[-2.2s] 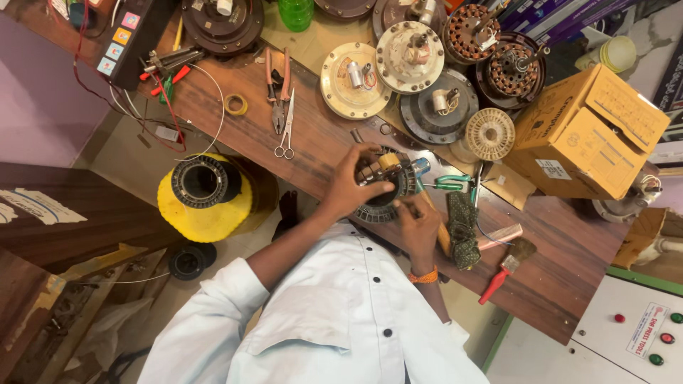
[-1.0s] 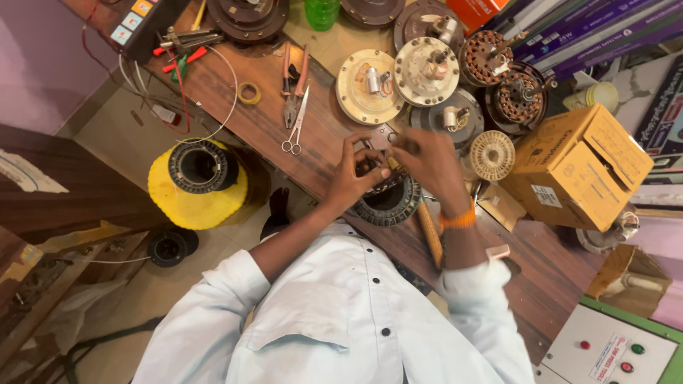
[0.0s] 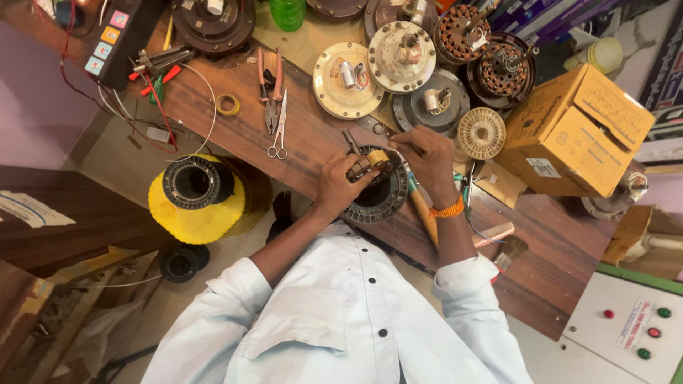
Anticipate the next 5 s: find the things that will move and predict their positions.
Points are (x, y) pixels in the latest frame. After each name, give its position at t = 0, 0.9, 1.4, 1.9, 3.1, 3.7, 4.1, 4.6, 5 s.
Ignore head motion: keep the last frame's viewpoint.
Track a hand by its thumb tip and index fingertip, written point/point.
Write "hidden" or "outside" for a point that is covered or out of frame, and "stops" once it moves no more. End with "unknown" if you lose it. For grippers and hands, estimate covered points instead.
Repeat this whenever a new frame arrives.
left hand: (375, 172)/(364, 161) (376, 175)/(367, 153) (379, 177)/(365, 158) (378, 176)/(363, 167) (375, 175)/(363, 162) (373, 178)/(344, 133) (372, 180)/(349, 136) (375, 178)/(362, 155) (374, 176)/(362, 161)
right hand: (394, 142)/(396, 137) (393, 193)/(398, 191) (410, 180)/(414, 181) (379, 139)/(383, 135) (415, 175)/(417, 173) (359, 138)/(365, 132) (385, 170)/(390, 167) (406, 190)/(407, 191) (385, 137)/(387, 134)

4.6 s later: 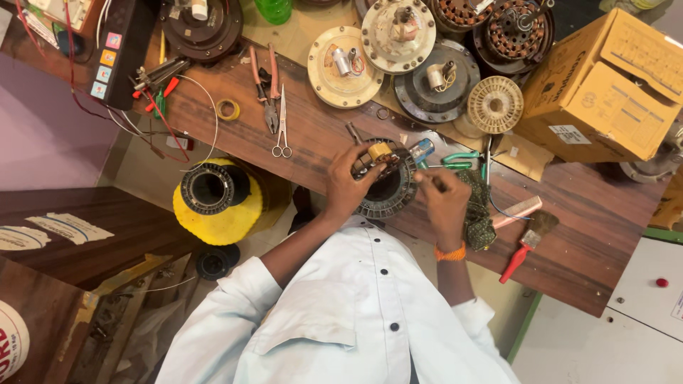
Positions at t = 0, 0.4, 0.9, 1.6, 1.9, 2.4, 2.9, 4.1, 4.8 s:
fan stator with shaft and yellow tape: (377, 158) (376, 154) (375, 158) (378, 157) (379, 154) (388, 151) (388, 151) (387, 169) (375, 169)
left hand: (383, 167)/(367, 144) (382, 164)/(369, 149) (376, 168)/(352, 120) (386, 168)/(362, 133) (385, 164)/(364, 138) (392, 165)/(371, 120) (389, 164)/(391, 134) (389, 180)/(379, 161) (380, 177)/(370, 157)
right hand: (418, 175)/(419, 175) (387, 124)/(390, 119) (374, 139)/(376, 133) (391, 198)/(393, 192) (424, 149)/(424, 145) (373, 130)/(376, 122) (374, 118)/(383, 110) (412, 158)/(414, 153) (401, 193)/(404, 192)

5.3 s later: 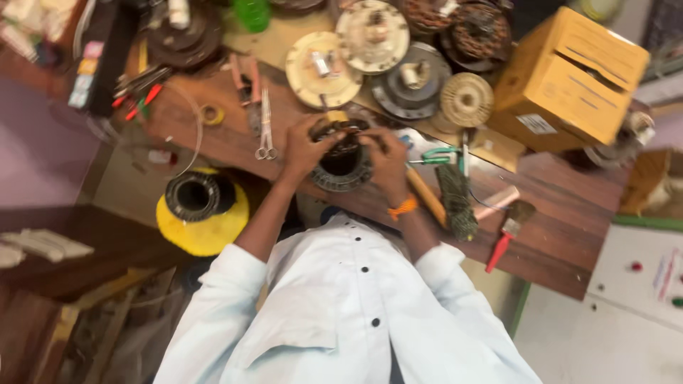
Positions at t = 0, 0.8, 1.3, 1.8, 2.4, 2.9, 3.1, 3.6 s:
fan stator with shaft and yellow tape: (337, 126) (350, 129) (351, 125) (354, 128) (344, 129) (352, 127) stops
right hand: (361, 134)/(361, 129) (372, 124)/(374, 120) (356, 105)/(362, 106) (328, 106)/(331, 100) (344, 117)/(352, 111) (358, 129)/(360, 132) (360, 125)/(360, 129) (368, 158)/(372, 160)

